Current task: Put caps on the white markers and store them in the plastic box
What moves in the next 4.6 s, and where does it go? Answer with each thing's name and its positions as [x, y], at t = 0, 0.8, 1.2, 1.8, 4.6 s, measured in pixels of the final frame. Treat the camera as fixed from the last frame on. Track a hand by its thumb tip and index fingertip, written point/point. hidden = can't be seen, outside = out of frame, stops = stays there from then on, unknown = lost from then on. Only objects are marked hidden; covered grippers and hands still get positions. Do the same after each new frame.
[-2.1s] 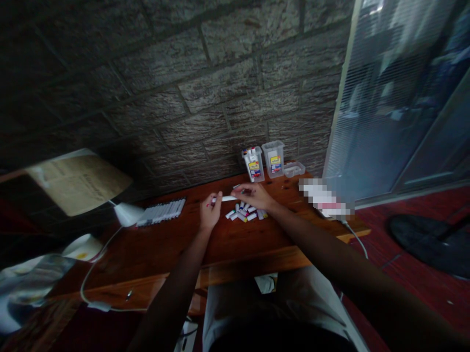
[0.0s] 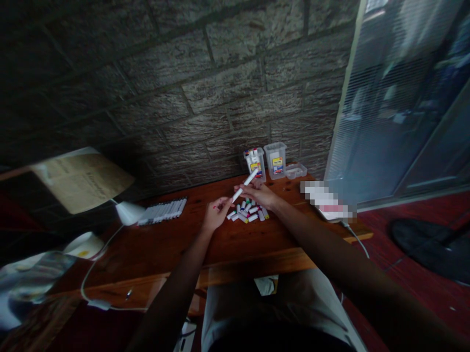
white marker with pink-ended caps: [244, 186] [245, 186] [249, 188] [248, 185] [253, 182]
left hand: [232, 201]/[234, 204] [232, 201]/[231, 198] [235, 203]/[234, 200] [236, 205]/[235, 199] [229, 204]/[225, 202]
right hand: [239, 186]/[243, 186] [240, 189]/[241, 186] [236, 198]/[237, 192] [237, 191]/[241, 188] [250, 178]/[259, 169]

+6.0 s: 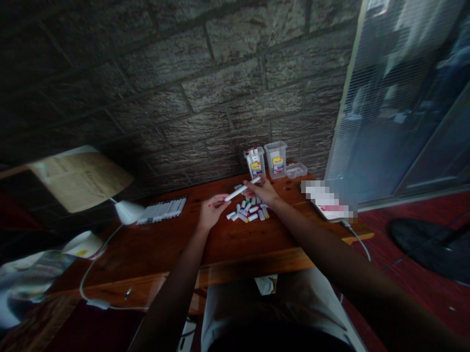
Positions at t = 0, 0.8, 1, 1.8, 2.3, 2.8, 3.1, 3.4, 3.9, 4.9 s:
white marker with pink-ended caps: [242, 189] [237, 195] [235, 198] [232, 201] [252, 173] [265, 177] [274, 180] [274, 181] [272, 183] [268, 174]
left hand: [231, 203]/[229, 196] [223, 194]/[224, 189] [213, 188]/[223, 187] [205, 186]/[225, 183] [197, 187]/[217, 185] [198, 189]/[214, 192] [201, 189]/[215, 195] [200, 189]/[215, 195] [198, 190]/[214, 195] [203, 189]/[218, 196]
right hand: [244, 181]/[253, 180] [238, 191]/[241, 191] [236, 193]/[237, 194] [230, 203]/[227, 197] [252, 174]/[249, 173] unknown

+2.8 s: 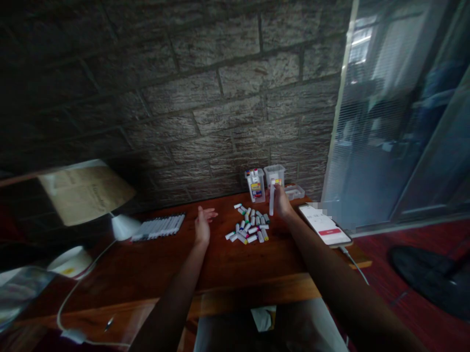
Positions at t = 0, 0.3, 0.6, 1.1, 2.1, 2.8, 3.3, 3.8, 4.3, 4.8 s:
white marker with pink-ended caps: [265, 198] [273, 201] [273, 203] [272, 204] [268, 195] [245, 203] [243, 204] [240, 205] [248, 188] [252, 192]

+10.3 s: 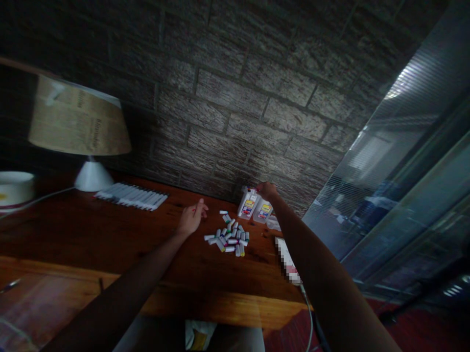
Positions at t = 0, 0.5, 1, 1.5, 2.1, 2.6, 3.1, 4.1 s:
left hand: [203, 200]/[208, 211] [203, 201]/[208, 212] [204, 201]/[209, 213] [204, 201]/[209, 213] [204, 201]/[209, 213] [204, 201]/[209, 214] [204, 201]/[209, 213] [209, 210]/[206, 213]

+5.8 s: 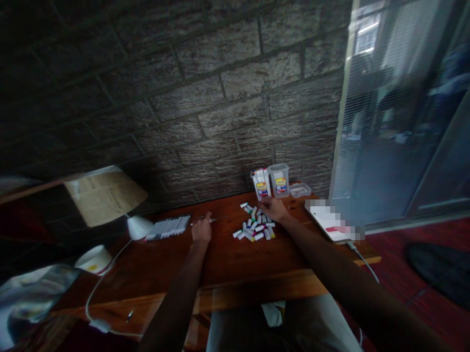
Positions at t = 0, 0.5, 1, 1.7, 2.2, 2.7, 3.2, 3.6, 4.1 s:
uncapped white marker: [203, 222] [219, 222] [214, 217] [215, 214] [214, 215] [218, 207] stops
white marker cap: hidden hidden [256, 211] [251, 202] [252, 204] [253, 200] [254, 208] [254, 211] [255, 213]
left hand: [203, 222]/[210, 216] [223, 223]/[228, 216] [219, 217]/[223, 213] [219, 215]/[222, 212] [220, 216]/[223, 212] [218, 215]/[224, 211] [221, 215]/[227, 209] [220, 214]/[226, 207] [221, 214]/[224, 206]
right hand: [261, 204]/[259, 207] [260, 210]/[255, 209] [261, 214]/[254, 210] [255, 205]/[253, 199] [253, 211]/[253, 205] [254, 205]/[255, 201] [258, 212]/[255, 211] stops

